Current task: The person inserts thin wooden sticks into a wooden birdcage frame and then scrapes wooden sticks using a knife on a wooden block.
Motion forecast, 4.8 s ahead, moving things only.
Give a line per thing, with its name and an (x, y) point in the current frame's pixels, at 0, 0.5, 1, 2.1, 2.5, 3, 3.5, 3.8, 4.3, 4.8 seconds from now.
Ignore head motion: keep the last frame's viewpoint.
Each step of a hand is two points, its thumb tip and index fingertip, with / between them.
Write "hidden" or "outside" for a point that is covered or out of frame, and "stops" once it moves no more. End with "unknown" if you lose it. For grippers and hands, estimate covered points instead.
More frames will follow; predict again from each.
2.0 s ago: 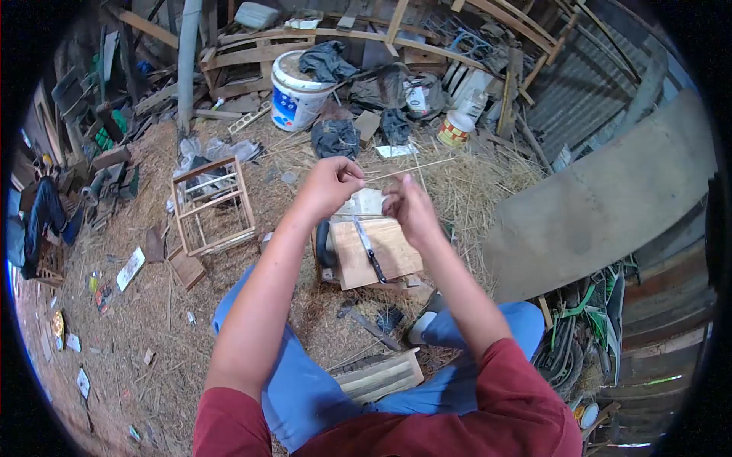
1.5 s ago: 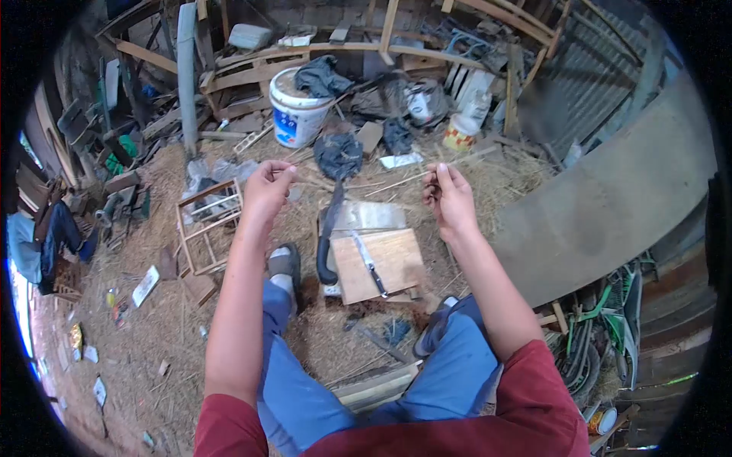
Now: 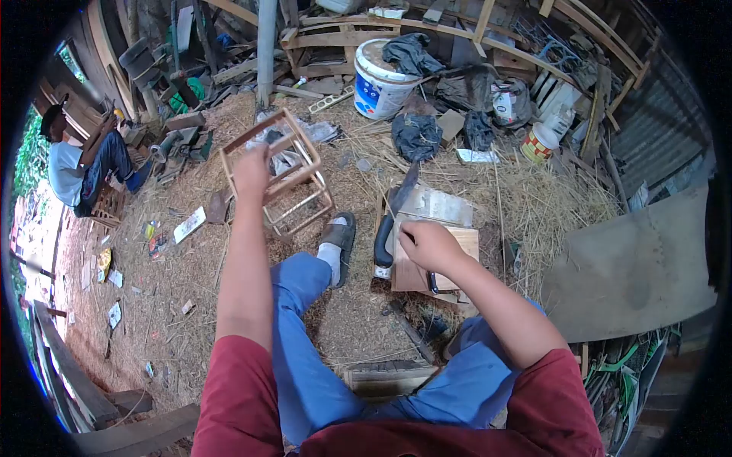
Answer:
wooden birdcage frame: (278, 174) (337, 122) (506, 160) (543, 199) (503, 209) (528, 230) (518, 228) (519, 234) (520, 244) (523, 249)
thin wooden stick: (397, 217) (459, 205) (530, 176) (571, 186) (567, 202) (561, 219) (564, 235) (552, 257) (544, 289) (542, 301)
left hand: (267, 154)/(265, 155) (302, 88)/(300, 84) (455, 98)/(452, 95) (453, 150)/(467, 156) (445, 161)/(455, 172) (496, 194)/(494, 190) (470, 233)/(473, 245) (470, 263)/(469, 267) (470, 297)/(469, 295) (476, 308)/(474, 300)
right hand: (400, 239)/(407, 241) (470, 206)/(462, 210) (530, 194)/(525, 192) (575, 188)/(563, 198) (546, 196)/(533, 192) (565, 212)/(556, 207) (558, 241)/(560, 238) (548, 262)/(547, 263) (534, 299)/(535, 294) (528, 311)/(531, 303)

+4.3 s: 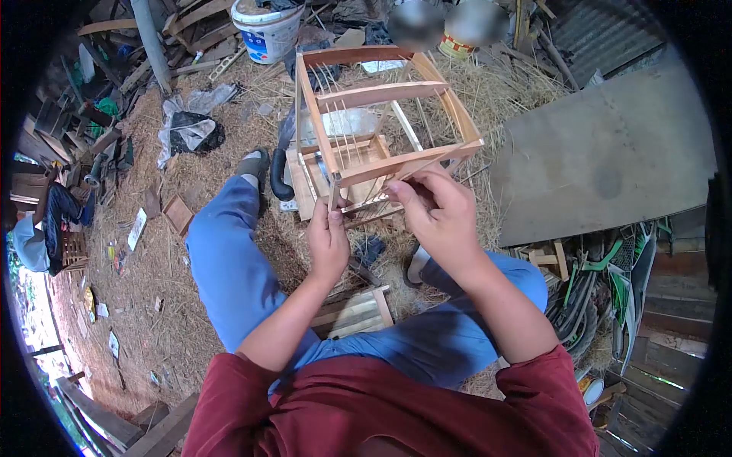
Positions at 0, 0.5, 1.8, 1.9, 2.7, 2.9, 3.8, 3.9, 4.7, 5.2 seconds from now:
thin wooden stick: (412, 173) (414, 190) (444, 174) (445, 174) (445, 173) (449, 171) (454, 167) (454, 167) (453, 167) (475, 162)
right hand: (396, 188)/(400, 183) (395, 206)/(396, 196) (444, 180)/(449, 181) (444, 179)/(449, 180) (442, 178)/(447, 180) (447, 176)/(451, 175) (458, 172)/(460, 171) (458, 172)/(460, 171) (456, 172)/(461, 173) (486, 159)/(487, 161)

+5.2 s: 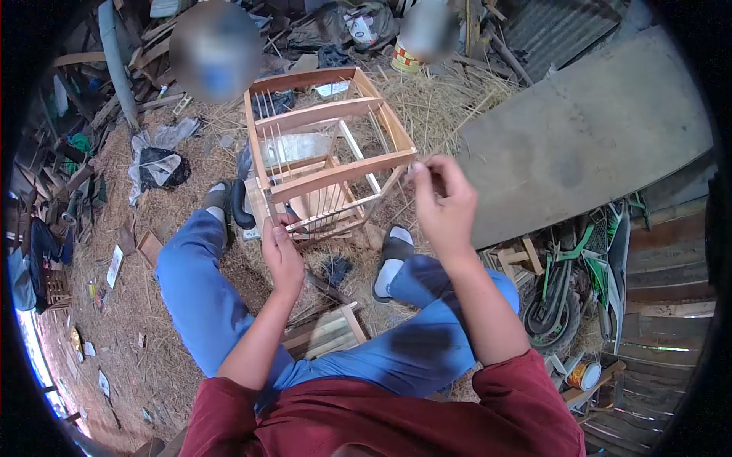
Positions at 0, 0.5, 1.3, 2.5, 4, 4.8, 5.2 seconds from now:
wooden birdcage frame: (326, 149) (315, 143) (418, 125) (391, 153) stops
small black-handled knife: (291, 213) (291, 213) (291, 213) (291, 213) (309, 195) (316, 194) (318, 192)
machete with curved black handle: (240, 183) (240, 183) (240, 183) (240, 183) (236, 164) (231, 157) (270, 157)
thin wooden stick: (409, 170) (396, 145) (474, 138) (325, 85) (283, 170) stops
left hand: (276, 224)/(290, 223) (259, 180)/(275, 186) (374, 97)/(383, 103) (322, 86)/(327, 93) (232, 184)/(230, 191) (212, 183)/(212, 186) (225, 163)/(228, 173)
right hand: (420, 166)/(421, 168) (420, 162)/(420, 162) (489, 149)/(487, 154) (361, 93)/(363, 95) (310, 217)/(319, 212) (315, 212)/(324, 214) (316, 210)/(325, 214)

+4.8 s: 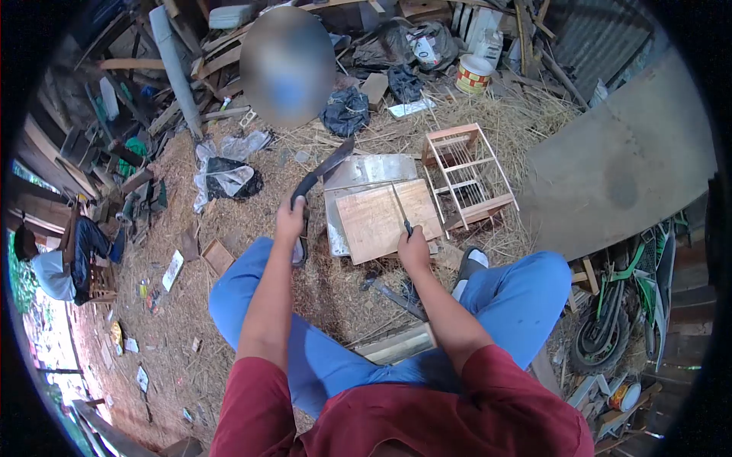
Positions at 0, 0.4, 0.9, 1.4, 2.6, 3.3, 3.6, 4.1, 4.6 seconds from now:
small black-handled knife: (404, 215) (405, 216) (413, 204) (413, 205) (377, 249) (412, 184) (423, 177) (488, 178) (507, 186)
machete with curved black handle: (318, 174) (356, 177) stops
thin wooden stick: (372, 186) (372, 186) (372, 186) (372, 186) (357, 242) (379, 246) (392, 248) (429, 251) (440, 251)
wooden cutting block: (389, 219) (389, 219) (389, 219) (380, 219) (367, 222) stops
left hand: (301, 198)/(299, 201) (315, 180)/(317, 190) (322, 181)/(314, 186) (346, 242)/(347, 252) (343, 265)/(338, 269) (360, 285)/(362, 287) (380, 292)/(380, 293) (437, 297)/(438, 288) (468, 275)/(475, 269)
right hand: (405, 232)/(412, 234) (406, 230)/(414, 234) (424, 215)/(431, 213) (417, 218)/(420, 213) (384, 275)/(391, 274) (393, 237)/(392, 239) (404, 240)/(406, 238) (490, 231)/(490, 227) (522, 224)/(518, 226)

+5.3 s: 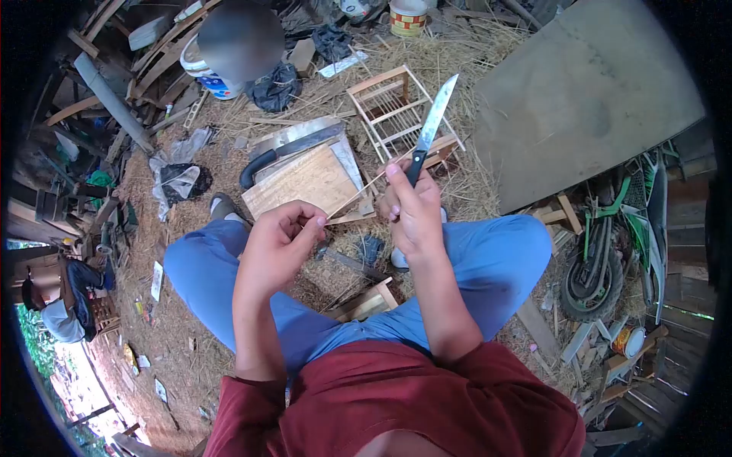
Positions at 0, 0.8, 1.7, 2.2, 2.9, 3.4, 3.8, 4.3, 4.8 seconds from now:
small black-handled knife: (431, 131) (339, 188) (289, 247) (288, 239) (306, 217) (310, 215) (294, 240) (287, 245) (285, 234)
thin wooden stick: (360, 192) (311, 227) (289, 227) stops
left hand: (322, 221)/(325, 221) (291, 245)/(293, 249) (275, 249)/(274, 252) stops
right hand: (393, 167)/(395, 168) (329, 207)/(331, 214) (296, 254)/(314, 258) (294, 248)/(311, 256) (311, 229)/(326, 237) (309, 233)/(327, 241) (305, 244)/(323, 252) (295, 250)/(314, 256) (294, 244)/(311, 250)

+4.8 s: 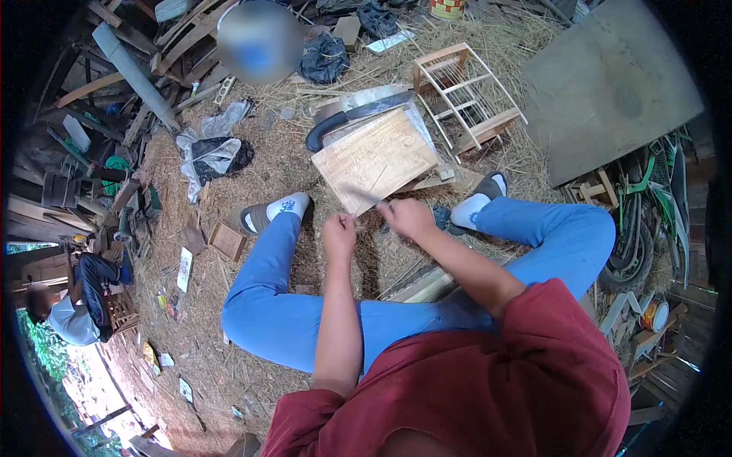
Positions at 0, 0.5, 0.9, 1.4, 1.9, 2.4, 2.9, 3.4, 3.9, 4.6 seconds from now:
small black-handled knife: (367, 198) (378, 187) (370, 206) (365, 214) (368, 209) (382, 185) (390, 174) (371, 202) (369, 212) (391, 172)
right hand: (380, 207)/(395, 215) (387, 197)/(402, 207) (386, 214)/(404, 220) (381, 213)/(397, 221) (380, 217)/(398, 223) (393, 196)/(406, 207) (394, 192)/(407, 203) (383, 204)/(399, 213) (381, 220)/(400, 223) (399, 186)/(411, 199)

